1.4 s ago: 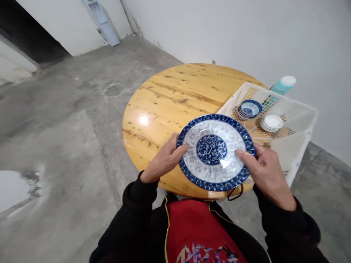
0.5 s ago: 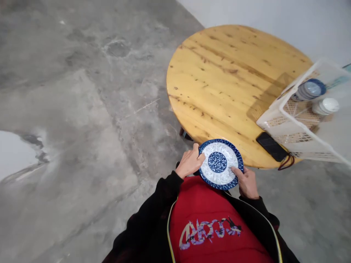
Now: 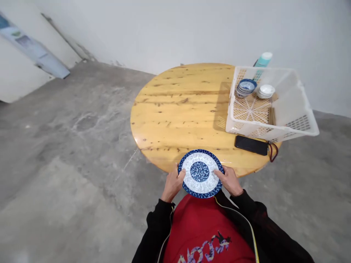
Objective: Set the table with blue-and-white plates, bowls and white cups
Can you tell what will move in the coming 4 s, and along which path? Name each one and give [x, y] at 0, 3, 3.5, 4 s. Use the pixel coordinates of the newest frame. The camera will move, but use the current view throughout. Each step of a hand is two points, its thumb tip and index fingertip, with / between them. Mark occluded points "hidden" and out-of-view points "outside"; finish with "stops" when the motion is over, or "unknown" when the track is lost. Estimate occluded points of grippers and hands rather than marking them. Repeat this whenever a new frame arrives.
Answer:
blue-and-white plate: [200, 172] [183, 102] [187, 128] [188, 142]
blue-and-white plate: [200, 174] [182, 102] hidden hidden
left hand: [183, 170]/[183, 169] [174, 98]/[173, 99] [180, 118]/[178, 119] [182, 131]/[182, 132]
right hand: [214, 171]/[214, 174] [194, 107]/[193, 109] [196, 138]/[195, 141] [193, 153]/[192, 157]

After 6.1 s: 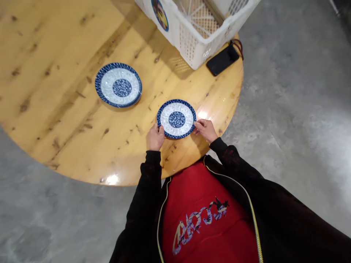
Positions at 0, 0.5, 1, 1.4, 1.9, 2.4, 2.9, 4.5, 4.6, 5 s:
blue-and-white plate: [119, 85] [119, 85] [119, 85] [119, 85] [119, 85] [119, 85] [119, 85] [108, 107] [110, 125] [139, 189]

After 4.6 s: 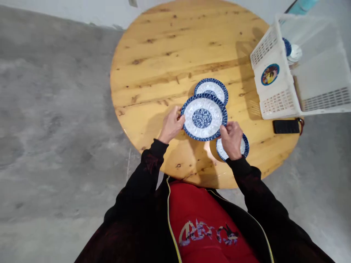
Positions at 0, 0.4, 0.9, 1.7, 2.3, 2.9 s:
blue-and-white plate: [203, 118] [184, 180] [197, 215] [113, 198] [132, 163] [159, 130]
left hand: [184, 116]/[183, 117] [166, 184]/[166, 186] [180, 221]/[179, 223] [87, 204]/[90, 204] [110, 163]/[112, 165] [145, 121]/[143, 124]
right hand: [219, 130]/[221, 131] [204, 179]/[205, 180] [216, 208]/[218, 208] [143, 196]/[145, 196] [157, 167]/[159, 169] [173, 144]/[174, 145]

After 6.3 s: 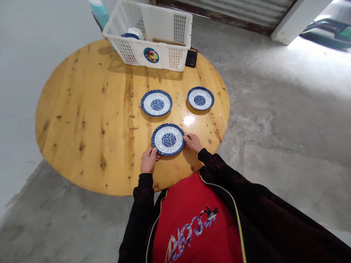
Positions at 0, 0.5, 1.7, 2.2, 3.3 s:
blue-and-white plate: [157, 103] [157, 103] [157, 103] [157, 104] [177, 115]
left hand: [156, 148]/[158, 152] [158, 149]/[159, 152] [142, 127]/[144, 127] [145, 111]/[147, 112] unknown
right hand: [184, 137]/[184, 140] [182, 142]/[183, 144] [175, 108]/[175, 107] [170, 104]/[171, 105] [192, 119]/[195, 117]

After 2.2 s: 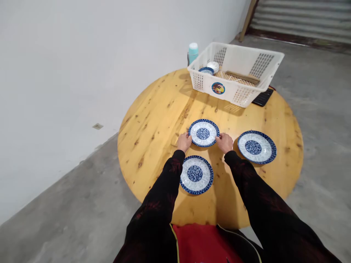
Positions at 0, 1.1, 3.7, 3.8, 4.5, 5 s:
blue-and-white plate: [203, 133] [218, 160] [151, 137] stops
right hand: [217, 138]/[217, 138] [234, 175]/[239, 173] [147, 149]/[149, 149] [147, 148]/[149, 149] stops

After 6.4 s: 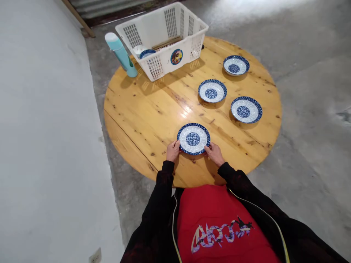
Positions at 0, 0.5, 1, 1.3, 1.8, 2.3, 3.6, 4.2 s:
left hand: [180, 141]/[180, 147] [165, 146]/[167, 147] [150, 178]/[153, 175] [168, 188]/[170, 186] [180, 210]/[181, 205] [171, 197]/[172, 194] [142, 159]/[144, 158] [156, 151]/[157, 152]
right hand: [204, 147]/[205, 148] [213, 148]/[213, 150] [216, 150]/[216, 152] [229, 174]/[229, 176] [213, 174]/[214, 175] [205, 162]/[206, 165] [196, 151]/[198, 151] [196, 151]/[199, 151]

